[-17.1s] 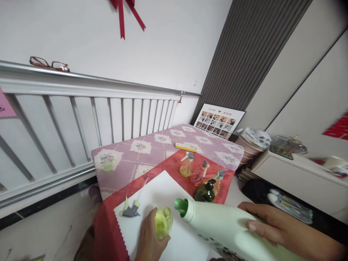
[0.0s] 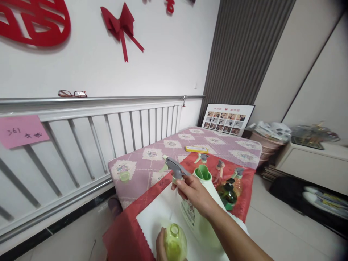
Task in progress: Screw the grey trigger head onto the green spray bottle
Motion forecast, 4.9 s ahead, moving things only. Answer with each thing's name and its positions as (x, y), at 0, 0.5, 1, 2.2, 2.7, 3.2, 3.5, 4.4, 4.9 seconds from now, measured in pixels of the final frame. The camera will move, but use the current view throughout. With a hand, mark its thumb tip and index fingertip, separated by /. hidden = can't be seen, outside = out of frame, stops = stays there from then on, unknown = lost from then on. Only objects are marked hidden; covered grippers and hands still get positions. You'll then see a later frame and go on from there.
grey trigger spray head: (176, 169) (183, 193) (189, 218) (189, 215) (190, 216) (188, 221) (186, 223) (181, 227) (182, 228)
translucent green spray bottle: hidden (176, 244) (178, 244) (179, 244) (179, 244) (179, 245) (179, 245) (178, 249) (175, 254)
right hand: (174, 178)/(174, 183) (183, 205)/(181, 204) (188, 230)/(179, 218) (188, 229)/(182, 219) (188, 228)/(182, 216) (186, 232)/(179, 221) (185, 235)/(178, 223) (179, 242)/(180, 236) (179, 241)/(186, 237)

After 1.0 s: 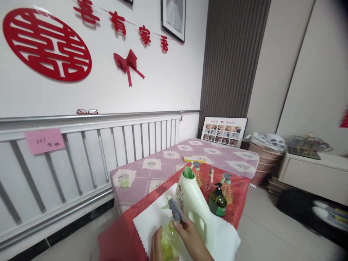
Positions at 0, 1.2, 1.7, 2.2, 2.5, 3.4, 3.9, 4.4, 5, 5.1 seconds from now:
grey trigger spray head: (176, 211) (177, 209) (177, 210) (175, 213) (173, 216) (170, 220) (171, 222) (169, 224) (166, 222) (166, 222)
translucent green spray bottle: (170, 243) (170, 243) (171, 243) (170, 244) (170, 244) (169, 247) (166, 252) (171, 255) (172, 244) (171, 245)
left hand: (171, 258)/(159, 226) outside/(160, 228) outside/(160, 228) outside/(160, 228) outside/(160, 228) (171, 259)/(159, 229) outside/(159, 229) (172, 232)/(168, 229) (165, 231)/(164, 225) (166, 232)/(164, 225)
right hand: (173, 219)/(169, 213) (174, 219)/(171, 214) (174, 217)/(171, 211) (172, 222)/(168, 215) (171, 224)/(167, 217) (167, 233)/(169, 229) (168, 232)/(174, 229) (168, 237)/(172, 233) (170, 239)/(168, 224) (172, 237)/(168, 223)

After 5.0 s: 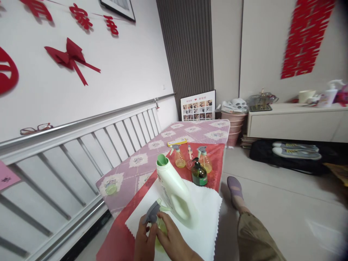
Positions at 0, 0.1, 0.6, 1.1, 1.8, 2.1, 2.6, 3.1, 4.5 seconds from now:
translucent green spray bottle: (161, 231) (160, 232) (159, 236) (159, 235) (159, 234) (158, 233) (158, 232) (159, 233) (159, 238)
right hand: (157, 227)/(155, 214) (158, 225)/(155, 213) (157, 219)/(151, 213) (157, 221)/(155, 214) (157, 222)/(155, 215) (157, 225)/(154, 214) (157, 222)/(152, 216) (156, 225)/(153, 221) (155, 221)/(152, 216)

